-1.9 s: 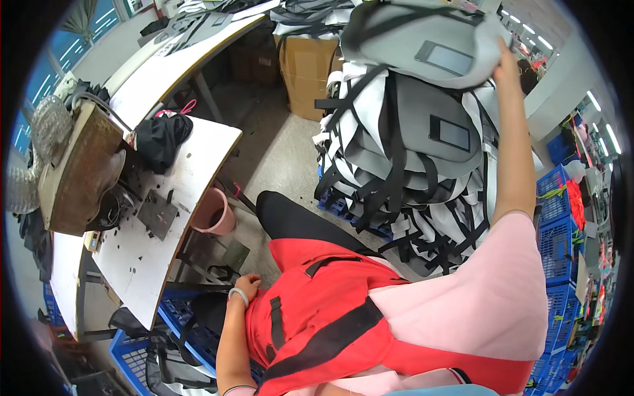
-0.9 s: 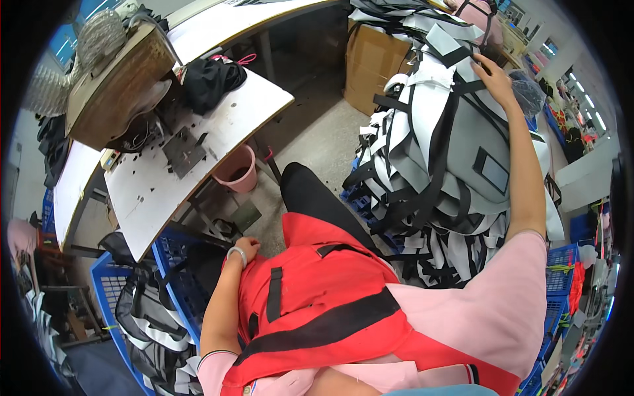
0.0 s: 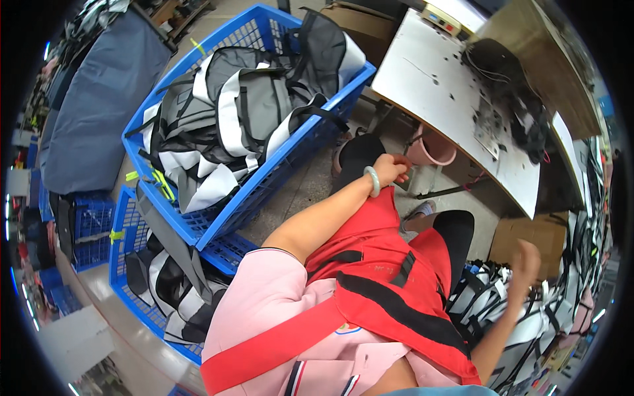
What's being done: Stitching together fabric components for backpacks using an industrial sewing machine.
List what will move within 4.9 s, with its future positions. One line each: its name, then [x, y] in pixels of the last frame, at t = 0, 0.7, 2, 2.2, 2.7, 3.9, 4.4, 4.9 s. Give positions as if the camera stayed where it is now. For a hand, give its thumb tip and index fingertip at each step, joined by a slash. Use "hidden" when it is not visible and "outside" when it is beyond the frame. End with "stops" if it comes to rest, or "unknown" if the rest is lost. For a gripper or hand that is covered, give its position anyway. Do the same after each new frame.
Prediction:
large blue plastic crate: [248, 129] [248, 129] [246, 142] stops
grey and white backpack panel with black mesh: [327, 49] [327, 49] [327, 49] [327, 49] [329, 52] [453, 266] [439, 211] [465, 275]
grey and white backpack panel with black mesh: [258, 109] [258, 109] [258, 109] [258, 109] [258, 109] [293, 152] [326, 190] [328, 167]
left hand: [405, 168]/[410, 165] [245, 202]/[243, 186] [302, 188]/[306, 173] [336, 122]/[338, 115] [356, 70]/[348, 67] [397, 294]/[409, 278] [360, 135]/[371, 133] [325, 172]/[326, 167]
right hand: [518, 262]/[523, 247] [463, 212]/[461, 209] [461, 208]/[460, 206] [459, 213]/[457, 210] [462, 215]/[460, 212] [474, 216]/[465, 205] [442, 230]/[443, 216] [502, 251]/[503, 242]

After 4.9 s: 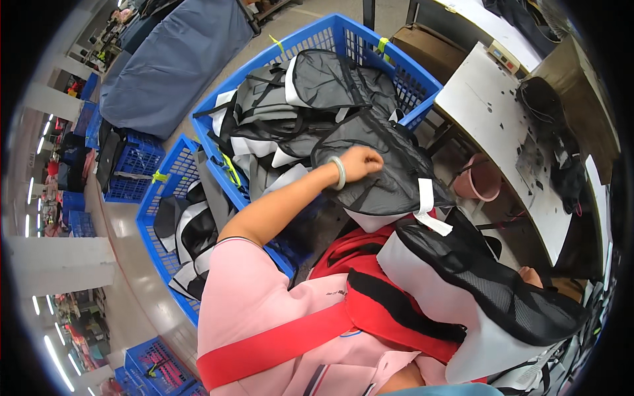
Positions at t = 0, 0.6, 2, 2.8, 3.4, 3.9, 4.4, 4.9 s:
grey and white backpack panel with black mesh: [480, 297] [487, 301] [458, 280] [442, 218] stops
grey and white backpack panel with black mesh: [381, 168] [382, 169] [312, 186] [339, 184] [339, 184] [361, 195] [358, 230] [366, 208]
grey and white backpack panel with black mesh: hidden hidden [380, 114] [389, 108] [306, 30] [161, 55] [190, 77] [254, 141]
left hand: [378, 169]/[380, 165] [377, 90]/[376, 94] [245, 124]/[247, 120] [388, 126]/[390, 97] outside unknown
right hand: [520, 284]/[523, 277] [524, 289]/[526, 285] [500, 260]/[499, 250] [437, 243]/[435, 233] [438, 216]/[435, 198] [349, 255]/[342, 226] [409, 256]/[414, 252] [336, 242]/[346, 237]

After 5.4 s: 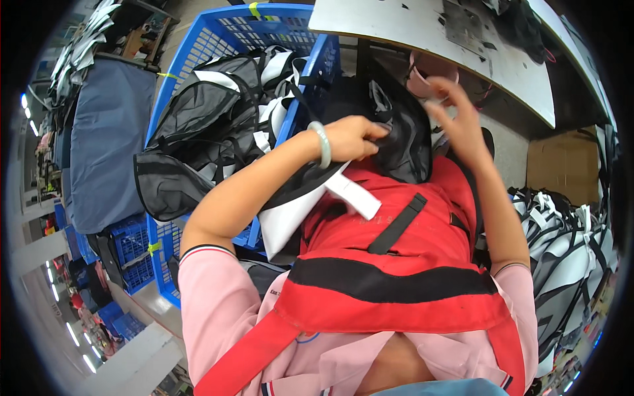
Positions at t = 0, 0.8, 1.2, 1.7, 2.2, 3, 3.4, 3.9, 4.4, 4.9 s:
grey and white backpack panel with black mesh: [401, 134] [431, 166] [455, 140] [437, 175] [400, 173] [513, 145] [521, 113] [508, 90] [506, 84] [476, 94]
grey and white backpack panel with black mesh: [302, 203] [302, 238] [291, 193] [297, 194] [287, 188] [305, 170] stops
left hand: [371, 153]/[379, 148] [353, 205]/[374, 193] [303, 140]/[303, 137] [313, 138]/[327, 124] [325, 120]/[330, 97] [492, 90]/[487, 95] [495, 42]/[493, 55] [478, 18]/[481, 27] [475, 9]/[479, 17] outside
right hand: [432, 109]/[431, 88] [436, 125]/[440, 109] [540, 132]/[549, 122] [534, 207]/[522, 204] [461, 214]/[439, 207] [508, 127]/[497, 113] [520, 88]/[504, 84] [509, 51]/[495, 54] [508, 42]/[492, 40] [527, 65]/[519, 54]

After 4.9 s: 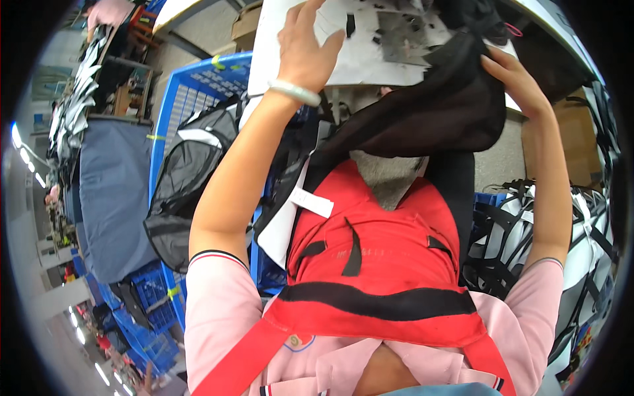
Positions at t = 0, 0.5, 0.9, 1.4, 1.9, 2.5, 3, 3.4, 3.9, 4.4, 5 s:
grey and white backpack panel with black mesh: [431, 109] [398, 189] [449, 242] [481, 191] [471, 160] [468, 138] [464, 122] [468, 243] [449, 222] [453, 217] [456, 265]
grey and white backpack panel with black mesh: [282, 208] [275, 216] [328, 266] [334, 159] [334, 127] [333, 110] [328, 100] [352, 185] [366, 164] [372, 184] [423, 202]
grey and white backpack panel with black mesh: hidden hidden hidden hidden hidden hidden hidden hidden [250, 205] [209, 211] [271, 245]
left hand: [339, 28]/[323, 3] [301, 163]/[299, 160] [392, 232]/[410, 218] [434, 73]/[431, 78] [417, 42]/[412, 46] [409, 24]/[406, 26] outside [418, 113]/[412, 118] [263, 159]/[274, 151] [300, 167]/[298, 161] [376, 195]/[341, 197]
right hand: [482, 57]/[474, 45] [484, 263]/[453, 232] [421, 254]/[399, 191] [464, 87]/[463, 81] [445, 53]/[443, 43] [436, 32]/[437, 26] [479, 12]/[472, 18] [432, 217]/[408, 175] [420, 217]/[427, 210] [435, 202]/[438, 204] [457, 269]/[465, 246]

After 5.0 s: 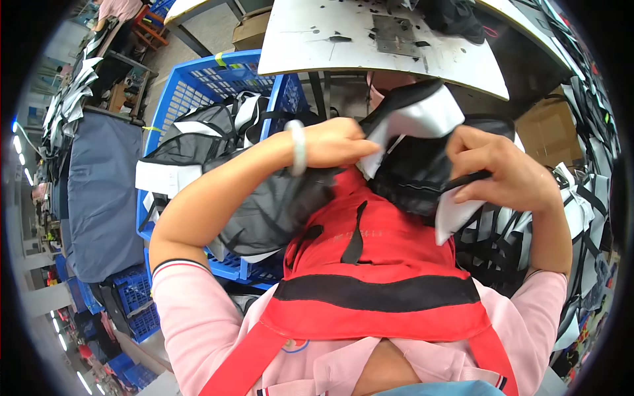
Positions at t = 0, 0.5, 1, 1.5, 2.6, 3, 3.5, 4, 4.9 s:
grey and white backpack panel with black mesh: [461, 203] [480, 124] [473, 86] [461, 65] [565, 160] [580, 230] [477, 381] [515, 358] [521, 352]
grey and white backpack panel with black mesh: [421, 148] [428, 124] [423, 98] [422, 84] [516, 138] [569, 218] [471, 372] [505, 351] [509, 350]
grey and white backpack panel with black mesh: [272, 208] [338, 138] [328, 105] [330, 96] [296, 164] [296, 153] [300, 153] [300, 157] [307, 154]
left hand: [377, 153]/[342, 162] [410, 71]/[421, 64] [399, 36]/[397, 37] [392, 21]/[390, 22] [333, 119]/[337, 125] [344, 122]/[343, 130] [348, 122]/[342, 128] stops
right hand: [462, 203]/[465, 180] [453, 92]/[457, 90] [442, 56]/[442, 60] [428, 33]/[431, 38] [540, 119]/[542, 112] unknown

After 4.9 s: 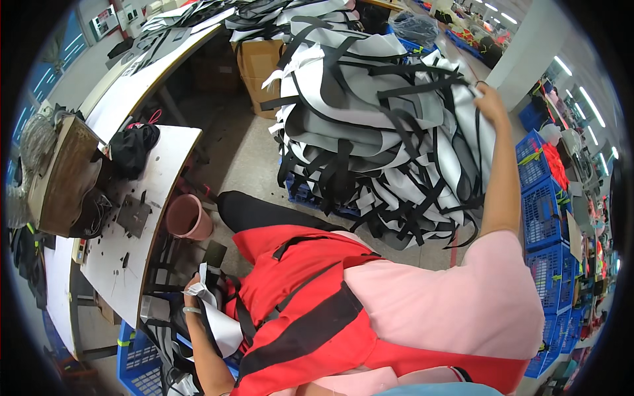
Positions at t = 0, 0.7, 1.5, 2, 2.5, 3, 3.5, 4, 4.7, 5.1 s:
grey and white backpack panel with black mesh: [451, 129] [440, 100] [432, 99] hidden hidden hidden hidden hidden hidden hidden
grey and white backpack panel with black mesh: [446, 144] [436, 115] [423, 112] hidden hidden hidden hidden hidden hidden hidden
grey and white backpack panel with black mesh: [218, 317] [220, 318] [226, 311] [215, 325] [211, 307] [202, 269] [201, 286] [181, 224] [171, 205] [175, 199]
grey and white backpack panel with black mesh: hidden hidden hidden [162, 351] [156, 345] [155, 332] [174, 346] [146, 325] [159, 284] [161, 271]
left hand: [196, 272]/[203, 276] [197, 275]/[203, 279] [200, 271]/[205, 273] [186, 293]/[191, 292] [176, 307]/[174, 301] [171, 317]/[170, 317] [200, 316]/[198, 316] [132, 267]/[139, 266] [126, 223]/[132, 223] [123, 216]/[127, 215]
right hand: [475, 100]/[474, 93] [437, 57]/[439, 54] [237, 142]/[221, 138] [251, 337]/[242, 336] [241, 271]/[234, 273] [216, 212]/[214, 213] [226, 299]/[193, 303] [151, 242]/[153, 247] [134, 209]/[143, 209] [129, 203]/[135, 199]

